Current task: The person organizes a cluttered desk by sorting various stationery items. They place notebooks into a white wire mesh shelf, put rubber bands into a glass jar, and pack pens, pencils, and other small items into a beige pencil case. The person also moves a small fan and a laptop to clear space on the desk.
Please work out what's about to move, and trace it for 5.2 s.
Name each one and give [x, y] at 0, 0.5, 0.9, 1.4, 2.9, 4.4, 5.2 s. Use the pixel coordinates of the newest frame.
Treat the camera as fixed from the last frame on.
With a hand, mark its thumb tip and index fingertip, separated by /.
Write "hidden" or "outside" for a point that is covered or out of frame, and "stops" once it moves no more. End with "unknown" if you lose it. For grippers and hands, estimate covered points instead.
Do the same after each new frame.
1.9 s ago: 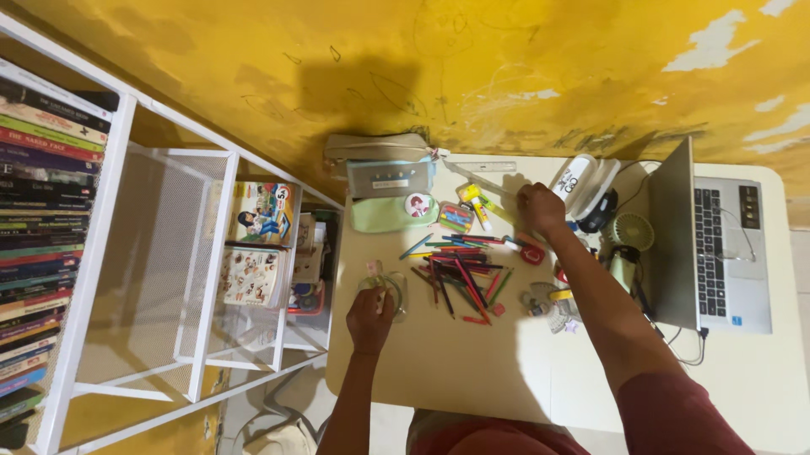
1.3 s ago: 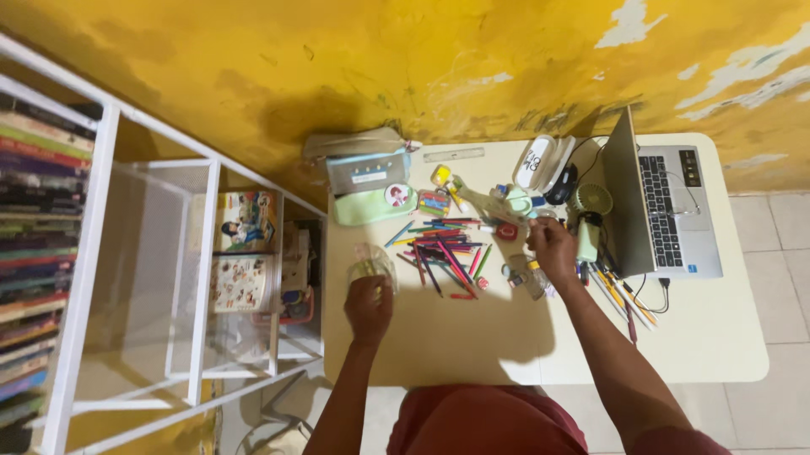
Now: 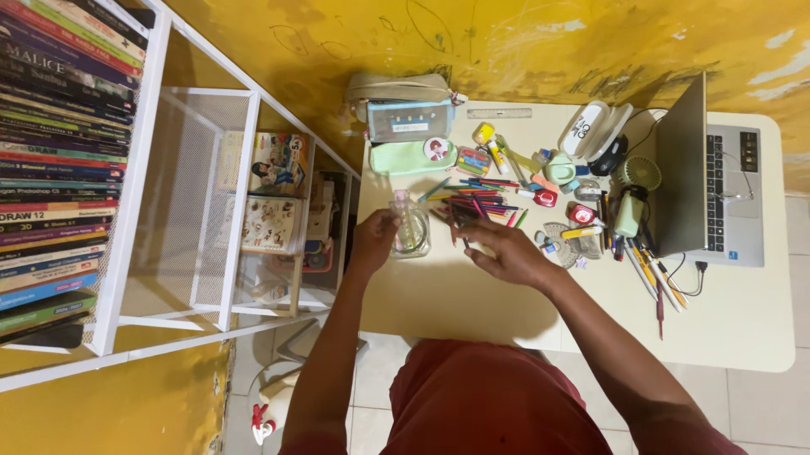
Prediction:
short grey ruler: [499, 112] [499, 112] [499, 112] [499, 112] [471, 97] [475, 188] [411, 231]
left hand: [397, 221]/[396, 218] [393, 222]/[394, 216] [397, 222]/[393, 221] [394, 221]/[391, 217] [392, 213]/[390, 213] [453, 204]/[450, 181] [404, 229]/[403, 221]
right hand: [471, 255]/[455, 233] [474, 267]/[463, 251] [486, 257]/[480, 241] [524, 128]/[517, 106] [498, 123]/[470, 112] [495, 183]/[483, 167] [508, 188]/[511, 185]

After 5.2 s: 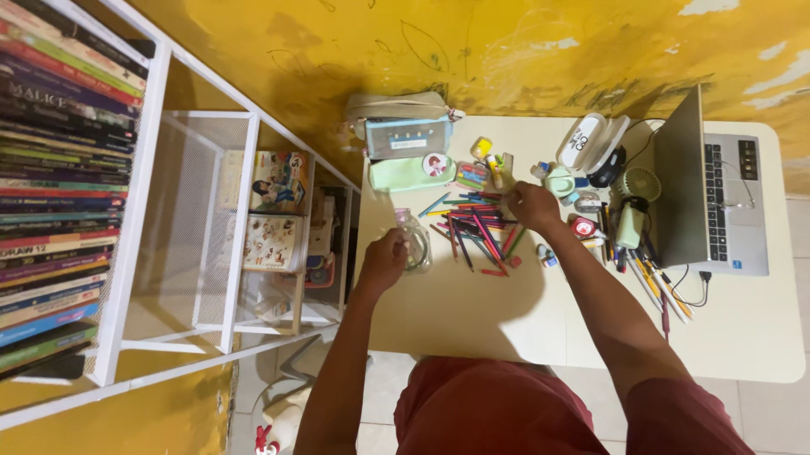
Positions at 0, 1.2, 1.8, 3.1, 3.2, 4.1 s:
clear triangular set square: [506, 176] [506, 174] [414, 214] [413, 242] stops
left hand: [406, 243]/[404, 235] [401, 239]/[397, 227] [397, 213]/[390, 199] [391, 242]/[395, 232] [391, 240]/[392, 228] [408, 266]/[403, 251]
right hand: [508, 198]/[511, 196] [497, 199]/[508, 194] [430, 242]/[432, 221] [495, 282]/[497, 274] [500, 283]/[503, 274] [566, 261]/[586, 258]

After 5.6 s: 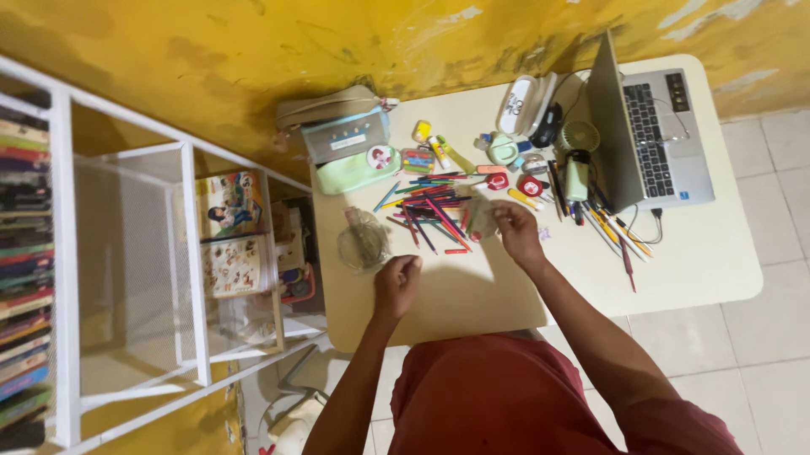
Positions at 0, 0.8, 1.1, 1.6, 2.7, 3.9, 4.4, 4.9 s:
small clear plastic protractor: [482, 217] [365, 243] [366, 241] hidden hidden hidden hidden hidden
clear plastic geometry ruler: hidden hidden hidden [527, 215] [459, 221] [367, 246] [366, 244] hidden
translucent semicircular protractor: [507, 211] [507, 211] [507, 211] [507, 211] [507, 211] [507, 211] [511, 214] [481, 210]
left hand: [418, 262]/[416, 260] [347, 238]/[345, 232] [355, 254]/[354, 250] [366, 263]/[360, 255] [421, 256]/[414, 238] [357, 251]/[354, 249] [357, 253]/[353, 255] [409, 254]/[407, 251]
right hand: [499, 218]/[495, 205] [504, 203]/[501, 196] [511, 222]/[525, 215] [510, 223]/[528, 207] [479, 235]/[471, 231] [510, 225]/[527, 204] [507, 229]/[536, 212] [502, 210]/[499, 209]

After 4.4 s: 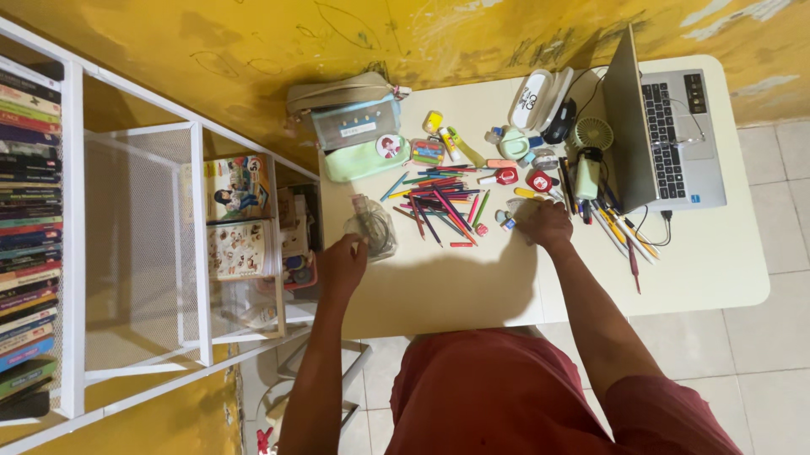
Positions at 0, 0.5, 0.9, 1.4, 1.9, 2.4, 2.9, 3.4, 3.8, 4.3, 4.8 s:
translucent semicircular protractor: [521, 209] [492, 203] [407, 238] [370, 239] [374, 233] stops
mint green handheld fan: [591, 154] [591, 154] [591, 154] [591, 154] [591, 154] [591, 154] [591, 154] [595, 148] [594, 149] [593, 144] [579, 165]
left hand: [365, 240]/[361, 242] [417, 243]/[415, 240] [394, 230]/[395, 219] [354, 234]/[355, 226] [364, 234]/[365, 225] [382, 261]/[382, 252] [411, 298]/[410, 290] [415, 303]/[412, 298] [416, 303]/[414, 296] [416, 304]/[414, 298] [426, 299]/[425, 291]
right hand: [516, 224]/[546, 208] [512, 204]/[510, 203] [428, 231]/[424, 227] [432, 250]/[430, 245] [468, 272]/[468, 267] [519, 260]/[522, 256] [560, 211]/[566, 208] [572, 196]/[599, 195] [561, 196]/[573, 202] [577, 168]/[568, 180] [561, 204]/[555, 208]

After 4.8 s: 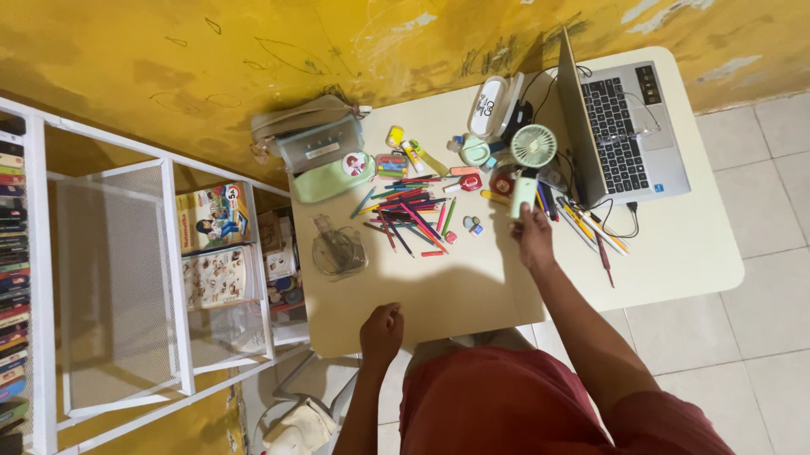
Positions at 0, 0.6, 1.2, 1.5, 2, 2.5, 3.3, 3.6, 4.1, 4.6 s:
mint green handheld fan: [529, 168] [424, 239] [449, 210] [439, 241] [447, 220] [414, 237] [384, 248] [377, 259] [375, 265] [367, 228]
mint green round fan base: [475, 152] [475, 152] [475, 152] [475, 152] [475, 152] [475, 152] [475, 152] [469, 147] [465, 138] [461, 228]
left hand: [399, 313]/[398, 305] [405, 244]/[420, 232] [400, 247]/[405, 256] [412, 251]/[417, 252] [424, 227]/[422, 225] [414, 251]/[415, 244] [388, 246]/[392, 238] [382, 259]/[386, 254] [382, 265]/[384, 257] [376, 224]/[377, 212]
right hand: [526, 206]/[521, 211] [455, 274]/[447, 272] [480, 241]/[470, 244] [496, 250]/[474, 250] [496, 233]/[483, 237] [461, 260]/[447, 267] [450, 214]/[452, 206] [460, 165]/[481, 145] [456, 158]/[477, 128] [456, 239]/[462, 217]

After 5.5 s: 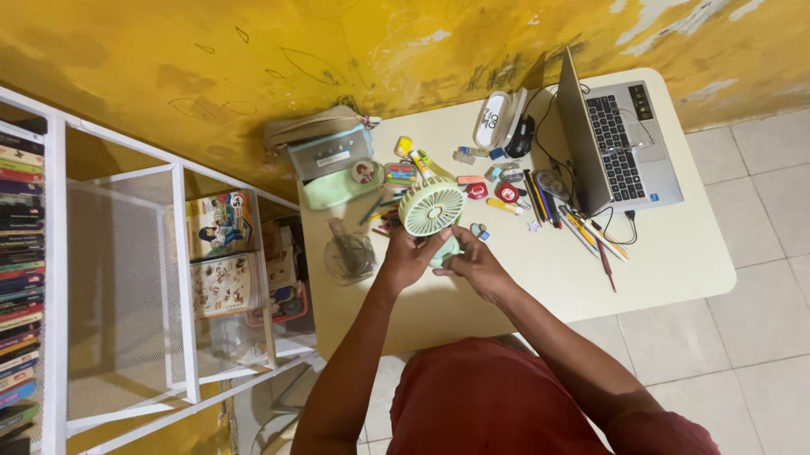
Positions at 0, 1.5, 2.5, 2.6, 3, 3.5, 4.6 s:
mint green handheld fan: [432, 217] [432, 119] [428, 108] stops
mint green round fan base: [444, 253] hidden [426, 134] stops
left hand: [447, 234]/[448, 219] [441, 128]/[425, 118] [422, 140]/[400, 131] [418, 151]/[396, 142] [434, 266]/[435, 261] [405, 313]/[405, 312] [289, 142]/[286, 134]
right hand: [445, 261]/[439, 232] [430, 146]/[433, 129] [425, 144]/[437, 120] [429, 141]/[439, 119] [468, 233]/[468, 218] [497, 295]/[499, 284] [482, 287]/[488, 281]

